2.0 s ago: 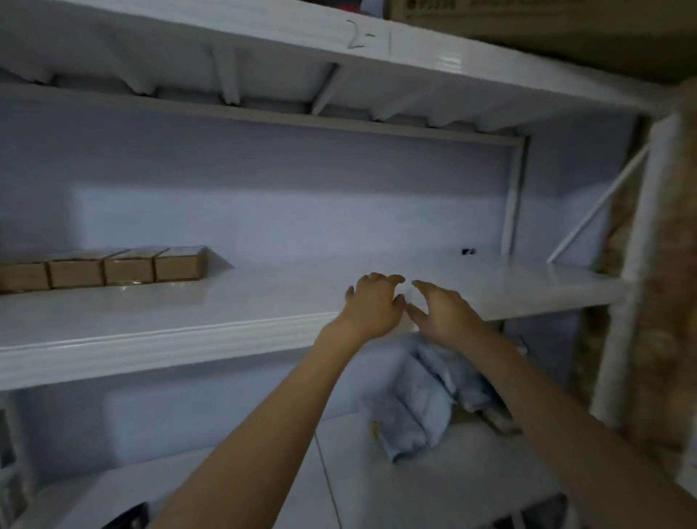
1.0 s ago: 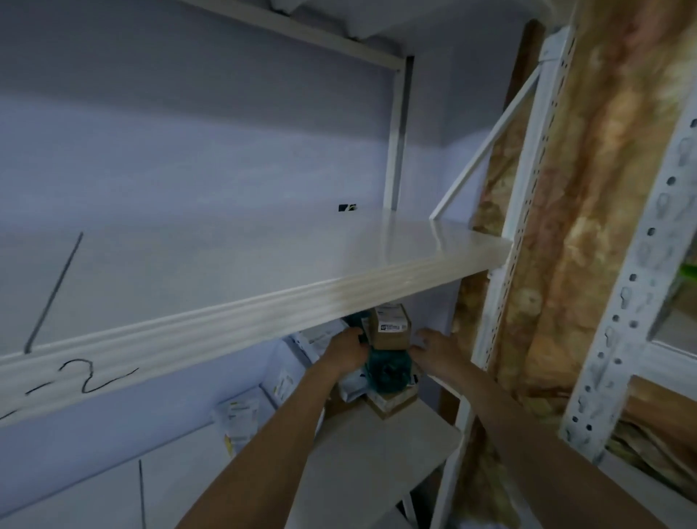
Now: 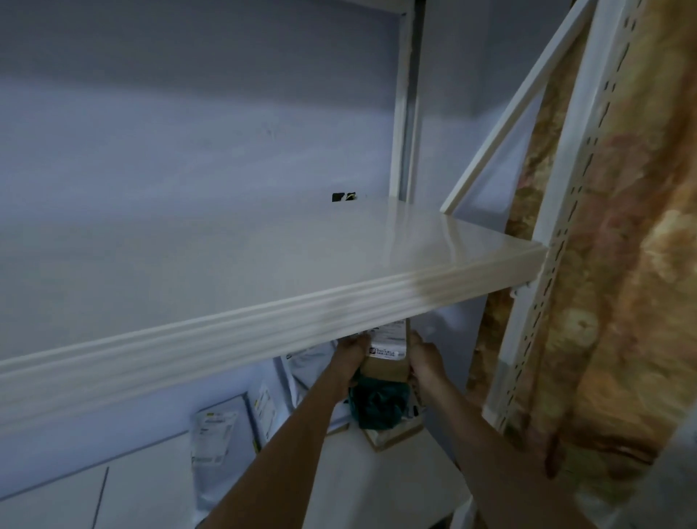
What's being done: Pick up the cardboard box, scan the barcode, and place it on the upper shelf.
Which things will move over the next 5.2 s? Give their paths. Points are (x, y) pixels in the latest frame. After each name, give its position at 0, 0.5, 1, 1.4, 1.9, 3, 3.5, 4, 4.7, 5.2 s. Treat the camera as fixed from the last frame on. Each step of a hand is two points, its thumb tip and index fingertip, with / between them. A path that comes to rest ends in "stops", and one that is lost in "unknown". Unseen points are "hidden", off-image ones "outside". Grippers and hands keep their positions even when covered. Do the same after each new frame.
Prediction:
small cardboard box with white label: (387, 351) (282, 390) outside outside outside outside outside outside outside outside
left hand: (370, 333)/(373, 338) (268, 387)/(257, 369) outside outside outside outside outside outside outside outside
right hand: (411, 332)/(402, 353) (290, 372)/(289, 367) outside outside outside outside outside outside outside outside

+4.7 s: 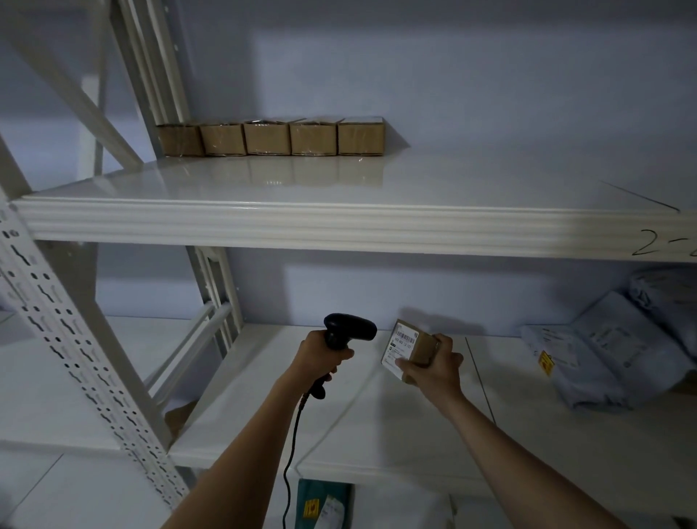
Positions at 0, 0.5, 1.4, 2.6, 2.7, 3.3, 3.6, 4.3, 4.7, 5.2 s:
small cardboard box with white label: (409, 351) (408, 350) (399, 352) (385, 377) (388, 376) (428, 338) (446, 309) (471, 127) (444, 155) (417, 145)
black corded barcode scanner: (339, 345) (337, 341) (318, 350) (315, 394) (316, 393) (315, 381) stops
left hand: (350, 353)/(342, 351) (346, 349)/(338, 349) (325, 366)/(319, 351) (300, 371)/(298, 371) (313, 364)/(312, 360) (439, 355)/(420, 312) (474, 320)/(442, 268) (510, 117)/(473, 68) (418, 119)/(430, 111) (384, 119)/(401, 103)
right hand: (397, 365)/(426, 340) (395, 364)/(424, 340) (386, 362)/(415, 339) (386, 363)/(397, 370) (390, 360)/(401, 367) (445, 340)/(444, 327) (484, 319)/(468, 284) (502, 122)/(538, 62) (470, 130)/(467, 113) (441, 120)/(442, 112)

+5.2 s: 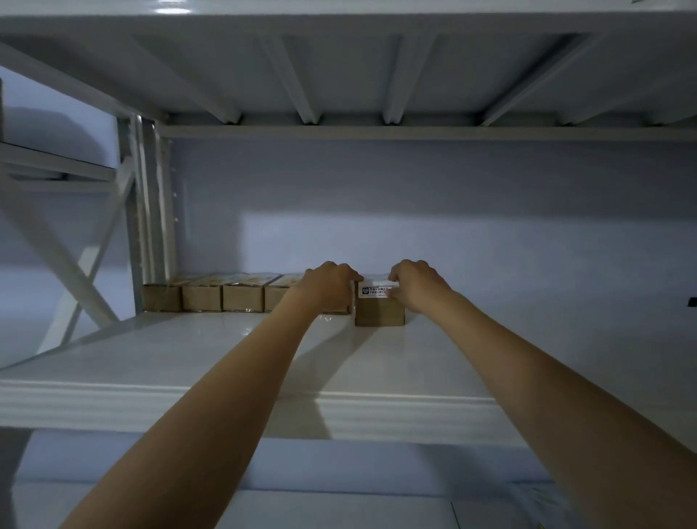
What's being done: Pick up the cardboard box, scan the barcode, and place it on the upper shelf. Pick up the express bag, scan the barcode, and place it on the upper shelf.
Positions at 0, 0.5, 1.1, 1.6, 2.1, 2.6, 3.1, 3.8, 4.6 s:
small cardboard box with white label: (379, 302) (369, 292) (377, 289) stops
crumpled gray express bag with yellow sticker: (544, 506) (544, 506) (544, 506) (544, 506) (544, 506) (544, 506) (544, 506) outside outside
left hand: (345, 290)/(361, 276) (346, 296)/(354, 273) (356, 290)/(362, 258) (590, 344)/(576, 301) outside outside outside outside outside
right hand: (394, 292)/(395, 284) (385, 300)/(383, 283) (387, 292)/(387, 262) (597, 354)/(597, 318) outside outside (638, 527)/outside outside outside

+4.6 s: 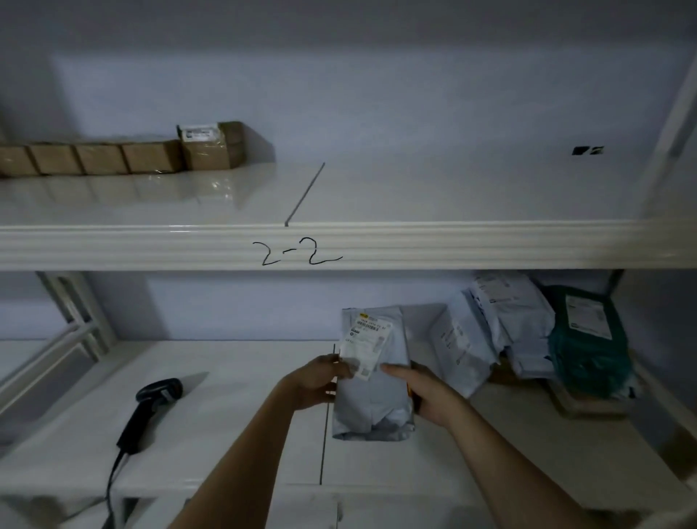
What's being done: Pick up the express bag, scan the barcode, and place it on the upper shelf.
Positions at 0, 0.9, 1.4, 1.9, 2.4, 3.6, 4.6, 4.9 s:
black corded barcode scanner: (149, 410) (149, 410) (149, 410) (151, 410) (148, 388) (141, 341) (134, 408) (123, 408)
crumpled gray express bag with yellow sticker: (372, 374) (215, 421) (191, 401) (218, 391) (220, 386) (218, 371) (223, 394) (221, 397)
left hand: (353, 374)/(360, 365) (168, 432)/(185, 413) (151, 402)/(165, 391) (143, 412)/(126, 418) (141, 400)/(133, 394) (145, 346)/(141, 353) (137, 416)/(135, 418) (127, 420)/(118, 427)
right hand: (377, 369)/(376, 365) (203, 419)/(211, 415) (176, 393)/(185, 387) (211, 373)/(218, 374) (213, 376)/(224, 374) (207, 360)/(225, 358) (216, 380)/(229, 380) (217, 381)/(225, 384)

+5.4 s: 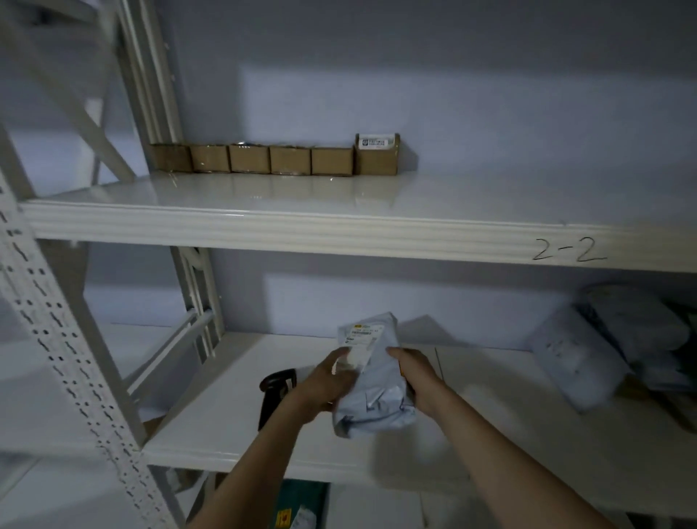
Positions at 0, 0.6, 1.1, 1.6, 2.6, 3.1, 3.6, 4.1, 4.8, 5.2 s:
crumpled gray express bag with yellow sticker: (370, 376) (434, 352) (491, 298) (468, 175) (434, 177) (425, 175) (438, 168) (431, 171) stops
left hand: (358, 366)/(355, 349) (416, 343)/(424, 330) (540, 300)/(516, 270) (521, 161)/(482, 88) (414, 185)/(414, 157) (407, 184)/(406, 159) (442, 171)/(440, 140) (685, 246)/outside (604, 346)/(606, 339) (567, 347)/(562, 345)
right hand: (384, 352)/(380, 359) (483, 337)/(465, 319) (623, 286)/(552, 275) (547, 154)/(546, 117) (445, 174)/(462, 168) (440, 168)/(449, 162) (455, 170)/(475, 132) outside (685, 360)/(683, 367) (595, 341)/(597, 337)

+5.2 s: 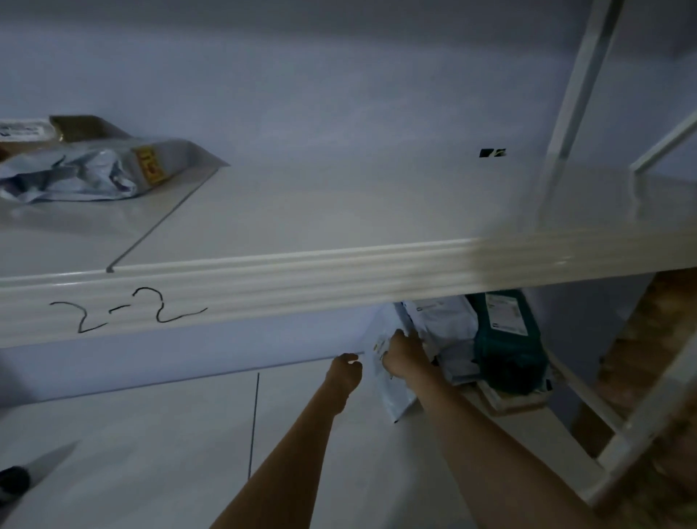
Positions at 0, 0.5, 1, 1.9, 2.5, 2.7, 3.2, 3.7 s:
black corded barcode scanner: (13, 483) (13, 483) (13, 483) (13, 483) (13, 483) (13, 483) (13, 483) outside
flat gray express bag with white label: (390, 362) (382, 376) (358, 375) (297, 383) (153, 451) (136, 450) (153, 421) (141, 429)
left hand: (356, 364)/(358, 360) (344, 358)/(347, 363) (319, 372)/(321, 373) (279, 390)/(286, 386) (53, 484)/(71, 486) (35, 483)/(56, 486) (62, 442)/(74, 448) outside
right hand: (389, 350)/(396, 341) (380, 348)/(390, 336) (373, 349)/(380, 344) (312, 363)/(308, 375) (136, 451)/(140, 449) (116, 440)/(115, 445) (142, 403)/(145, 406) (120, 409)/(124, 408)

